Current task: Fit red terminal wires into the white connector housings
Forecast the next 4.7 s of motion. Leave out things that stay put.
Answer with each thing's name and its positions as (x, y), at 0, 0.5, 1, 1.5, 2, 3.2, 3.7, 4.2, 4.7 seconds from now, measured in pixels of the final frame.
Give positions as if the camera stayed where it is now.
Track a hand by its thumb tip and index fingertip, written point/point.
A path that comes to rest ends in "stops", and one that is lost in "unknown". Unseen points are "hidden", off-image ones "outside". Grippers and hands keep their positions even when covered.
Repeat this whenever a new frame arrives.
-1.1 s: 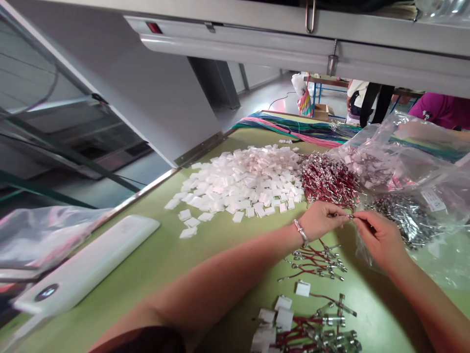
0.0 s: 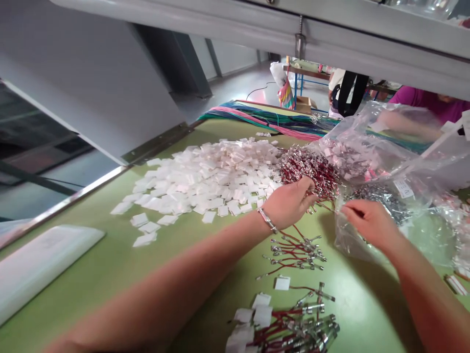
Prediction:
red terminal wire: (317, 199) (325, 206) (328, 210) (329, 211) (326, 209) (324, 209) (328, 216) hidden hidden
bunch of red terminal wires: (297, 251) (297, 251) (297, 251) (297, 251) (297, 251) (305, 253) (316, 233) (306, 222) (306, 222)
white connector with red wire attached: (282, 283) (282, 283) (282, 283) (282, 283) (282, 283) (282, 283) (282, 283) (300, 294) hidden
left hand: (315, 192)/(312, 196) (318, 205)/(318, 213) (323, 213)/(324, 220) (327, 213)/(323, 225) (324, 213)/(321, 225) (301, 264)/(316, 212) (311, 241)/(321, 214) (305, 310)/(302, 301) (271, 212)/(268, 218)
right hand: (343, 213)/(344, 224) (356, 218)/(356, 221) (341, 211)/(344, 215) (333, 209)/(333, 210) (330, 212)/(331, 215) (332, 220)/(328, 218) (345, 215)/(339, 214) (334, 227)/(324, 227) (312, 258)/(311, 263)

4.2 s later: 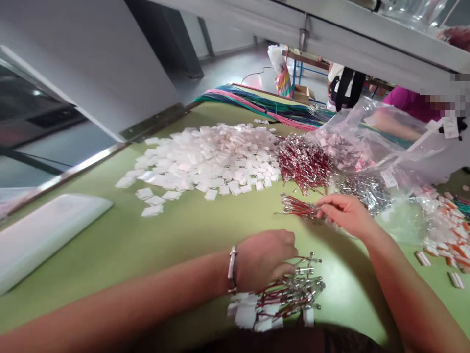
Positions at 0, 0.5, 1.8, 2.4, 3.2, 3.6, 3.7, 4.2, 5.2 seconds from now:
white connector housing: hidden (264, 186) (284, 211) (292, 219) (266, 257) stops
red terminal wire: hidden (286, 237) (294, 220) (300, 222) (288, 261) stops
white connector housing: hidden hidden hidden hidden (274, 192) (274, 186) (275, 186) (283, 200) (287, 210)
left hand: (295, 271)/(292, 265) (267, 193)/(264, 198) (289, 201)/(291, 205) (294, 219)/(296, 216) (273, 194)/(275, 190) (272, 190)/(277, 185) (274, 190)/(280, 185) (284, 204)/(283, 197) (285, 212)/(287, 210)
right hand: (323, 207)/(315, 207) (303, 233)/(301, 238) (296, 220)/(297, 228) (298, 224)/(301, 235) (300, 214)/(298, 218) (289, 212)/(290, 218) (290, 211)/(290, 216) (296, 207)/(295, 211) (288, 213)/(295, 225)

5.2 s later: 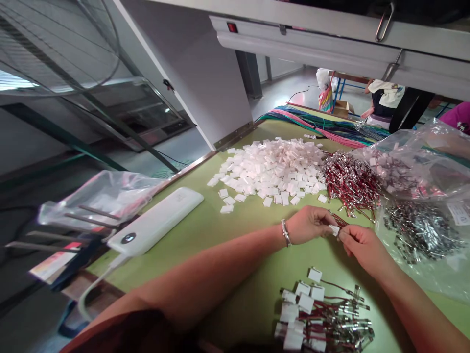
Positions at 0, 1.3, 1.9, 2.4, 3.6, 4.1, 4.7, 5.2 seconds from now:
white connector housing: (334, 229) (308, 265) stops
red terminal wire: (344, 234) (333, 276) (333, 276) (333, 276) (333, 276) hidden hidden hidden
white connector housing: hidden (313, 201) (328, 217) (330, 222) (333, 231) (317, 261) (313, 260) (313, 260)
red terminal wire: hidden (336, 229) (340, 223) (341, 226) (337, 234) (329, 268) stops
red terminal wire: hidden hidden hidden hidden hidden hidden (335, 230) (342, 222)
left hand: (335, 232)/(337, 230) (310, 202)/(314, 204) (331, 212)/(332, 213) (335, 216)/(333, 219) (338, 231)/(335, 230) (317, 208)/(314, 212) (300, 204)/(301, 199) (323, 209)/(325, 204)
right hand: (339, 234)/(344, 248) (341, 229)/(342, 233) (344, 228)/(344, 234) (348, 228)/(348, 237) (342, 235)/(341, 242) (329, 262)/(333, 274) (339, 231)/(338, 233) (348, 224)/(348, 231)

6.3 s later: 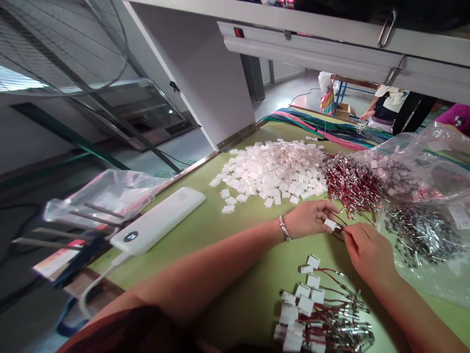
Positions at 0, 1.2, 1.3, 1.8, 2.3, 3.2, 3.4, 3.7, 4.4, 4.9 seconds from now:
white connector housing: (330, 225) (324, 243) (317, 254) (313, 268) stops
red terminal wire: (342, 230) (335, 243) (330, 257) (336, 274) (336, 274) (336, 274) (336, 274) (336, 274) hidden hidden
white connector housing: hidden hidden hidden (307, 207) (320, 210) (332, 231) (331, 232) (329, 239) (311, 250) (311, 250)
red terminal wire: hidden hidden hidden (337, 229) (342, 219) (341, 232) (341, 236) (338, 238) (331, 264) (331, 264)
left hand: (332, 233)/(339, 215) (329, 243)/(333, 233) (316, 213)/(317, 206) (305, 209)/(308, 204) (324, 211)/(325, 207) (339, 231)/(336, 229) (339, 232)/(335, 230) (337, 240)/(332, 238) (315, 201)/(311, 202) (316, 215)/(319, 213)
right hand: (348, 232)/(346, 237) (335, 245)/(336, 252) (328, 254)/(330, 264) (339, 231)/(338, 235) (352, 220)/(349, 222) (340, 234)/(340, 238) (339, 237)/(339, 243) (336, 240)/(338, 250) (335, 232)/(336, 236) (340, 232)/(339, 233)

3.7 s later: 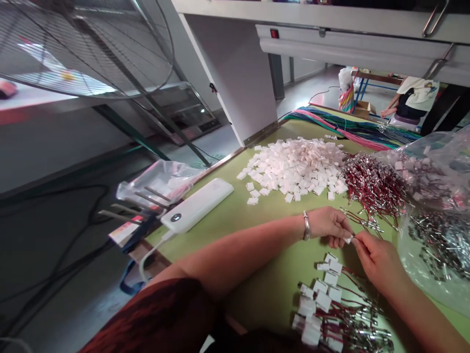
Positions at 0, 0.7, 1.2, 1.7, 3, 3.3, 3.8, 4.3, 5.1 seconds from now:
white connector housing: (349, 238) (330, 248) (330, 248) (330, 248) (330, 248) (330, 248) (330, 248) (330, 248) hidden
red terminal wire: (356, 239) (348, 264) (348, 264) (348, 264) (348, 264) (348, 264) (348, 264) hidden hidden
white connector housing: hidden (331, 203) (333, 210) (352, 220) (342, 240) (333, 251) stops
red terminal wire: hidden (349, 230) (355, 230) (357, 229) (350, 250) (351, 267) stops
white connector housing: hidden hidden hidden hidden hidden hidden (333, 203) (348, 217) (347, 239)
red terminal wire: hidden hidden hidden hidden hidden (368, 228) (366, 227) (362, 228) (355, 243)
left hand: (357, 241)/(351, 239) (334, 200)/(329, 200) (334, 214)/(337, 212) (350, 219)/(354, 218) (342, 212)/(345, 208) (326, 199)/(326, 203) (332, 209)/(330, 207) (351, 219)/(358, 211) (354, 245)/(350, 239)
right hand: (355, 241)/(357, 251) (353, 233)/(354, 237) (360, 233)/(358, 234) (360, 233)/(357, 243) (343, 251)/(346, 263) (372, 233)/(373, 239) (373, 230)/(374, 233) (366, 234)/(361, 236) (358, 245)/(358, 254)

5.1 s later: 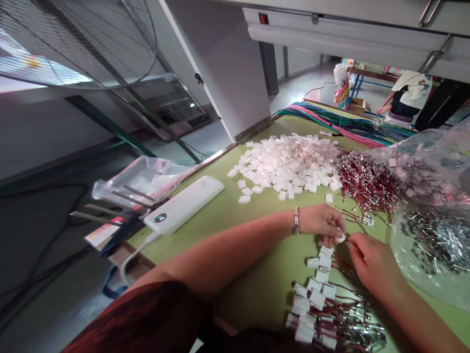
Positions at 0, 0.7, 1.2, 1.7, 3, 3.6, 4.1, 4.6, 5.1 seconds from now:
white connector housing: (341, 236) (342, 236) (332, 232) stops
red terminal wire: (349, 239) (350, 241) (340, 255) stops
white connector housing: hidden hidden hidden (327, 196) (347, 228) (321, 251) stops
red terminal wire: hidden hidden (351, 235) (353, 235) (354, 233) (341, 256) stops
white connector housing: hidden hidden hidden hidden hidden hidden (324, 205) (339, 213) (342, 218)
left hand: (348, 243)/(344, 236) (343, 245)/(346, 240) (326, 199)/(336, 198) (337, 202)/(333, 197) (352, 231)/(351, 228) (316, 190)/(318, 182) (323, 208)/(325, 203) (339, 218)/(344, 215) (344, 227)/(349, 220)
right hand: (352, 242)/(352, 250) (352, 243)/(350, 251) (360, 234)/(361, 240) (362, 230)/(364, 236) (353, 236)/(354, 244) (349, 233)/(349, 234) (357, 228)/(358, 236) (358, 229)/(353, 232) (360, 229)/(355, 228)

